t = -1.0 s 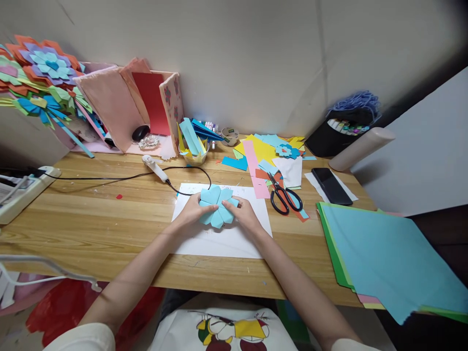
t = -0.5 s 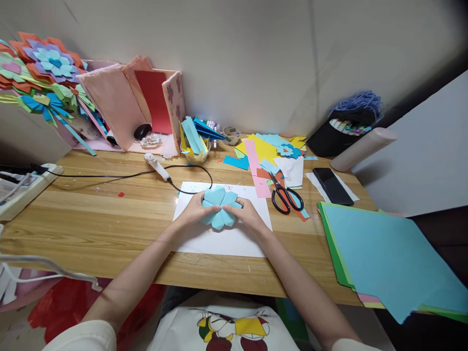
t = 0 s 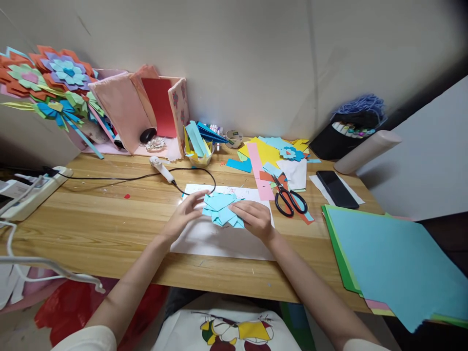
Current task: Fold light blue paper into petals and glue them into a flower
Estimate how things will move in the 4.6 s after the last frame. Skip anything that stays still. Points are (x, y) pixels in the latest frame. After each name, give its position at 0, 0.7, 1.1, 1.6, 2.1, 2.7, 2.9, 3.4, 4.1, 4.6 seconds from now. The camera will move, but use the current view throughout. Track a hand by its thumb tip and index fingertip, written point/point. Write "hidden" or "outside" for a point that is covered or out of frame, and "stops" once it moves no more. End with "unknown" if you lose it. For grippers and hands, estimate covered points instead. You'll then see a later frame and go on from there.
light blue paper flower: (223, 209) (166, 213) (131, 218) (115, 215) (118, 211) (110, 204) (112, 201) (116, 202) stops
white hot glue gun: (162, 169) (162, 169) (162, 169) (162, 169) (162, 169) (161, 170) (162, 169) (164, 190) stops
left hand: (207, 208)/(212, 193) (168, 214)/(170, 207) (136, 218)/(137, 215) (120, 215)/(123, 213) (122, 211)/(123, 208) (113, 204)/(111, 202) (115, 201)/(112, 199) (119, 202)/(118, 200) stops
right hand: (239, 213)/(228, 211) (184, 217)/(182, 212) (152, 211)/(152, 209) (131, 216)/(128, 217) (132, 220)/(127, 222) (162, 178)/(173, 168) (155, 175)/(160, 175) (163, 201)/(168, 206) stops

